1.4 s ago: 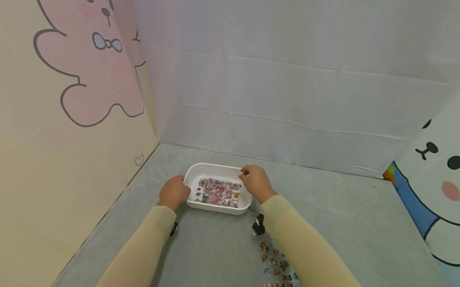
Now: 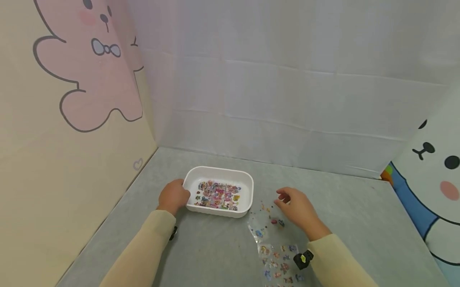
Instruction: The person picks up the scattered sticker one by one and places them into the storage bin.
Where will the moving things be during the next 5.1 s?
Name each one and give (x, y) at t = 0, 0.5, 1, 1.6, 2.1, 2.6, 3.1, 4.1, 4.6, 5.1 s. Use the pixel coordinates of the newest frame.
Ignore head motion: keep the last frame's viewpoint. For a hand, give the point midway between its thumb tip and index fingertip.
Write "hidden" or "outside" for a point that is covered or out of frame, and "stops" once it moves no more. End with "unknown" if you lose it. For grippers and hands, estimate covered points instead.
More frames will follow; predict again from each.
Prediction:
clear sheet full of colorful cartoon stickers: (280, 265) (280, 265) (280, 265) (280, 265) (280, 265) (279, 264) (278, 265) (280, 262) (276, 249) (278, 241)
right hand: (275, 197) (291, 211) (301, 225) (293, 251) (291, 257) (290, 258) (290, 256) (295, 249) (299, 242) (297, 231)

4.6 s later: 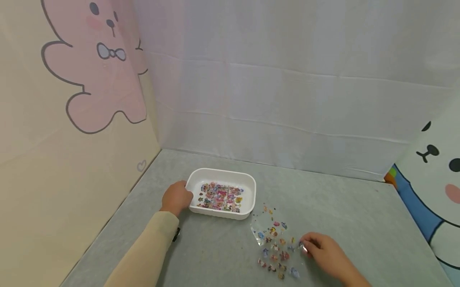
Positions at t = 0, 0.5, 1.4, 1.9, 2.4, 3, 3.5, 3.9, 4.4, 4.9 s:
clear sheet full of colorful cartoon stickers: (279, 251) (280, 243) (261, 197) (246, 188) (237, 178) (236, 183) (232, 193) (222, 196) stops
right hand: (302, 244) (299, 233) (279, 199) (268, 193) (259, 187) (250, 189) (250, 196) (257, 197) (268, 200) (272, 201)

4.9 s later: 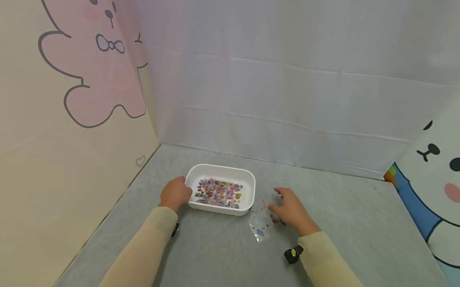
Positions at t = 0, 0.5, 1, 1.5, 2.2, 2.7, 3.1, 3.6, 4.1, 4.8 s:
clear sheet with a few small stickers: (264, 221) (264, 221) (263, 219) (262, 220) (263, 220) (265, 219) (266, 218) (270, 218) (273, 214) (276, 207)
right hand: (271, 198) (266, 203) (265, 207) (264, 209) (265, 204) (265, 207) (269, 203) (272, 201) (278, 202) (284, 197)

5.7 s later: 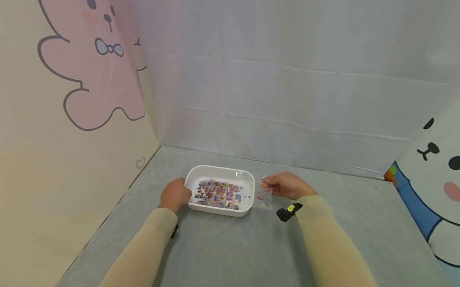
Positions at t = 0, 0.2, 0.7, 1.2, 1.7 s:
clear sheet with a few small stickers: (254, 190) (247, 187) (234, 186) (225, 186) (221, 193)
right hand: (262, 183) (256, 179) (243, 179) (235, 178) unknown

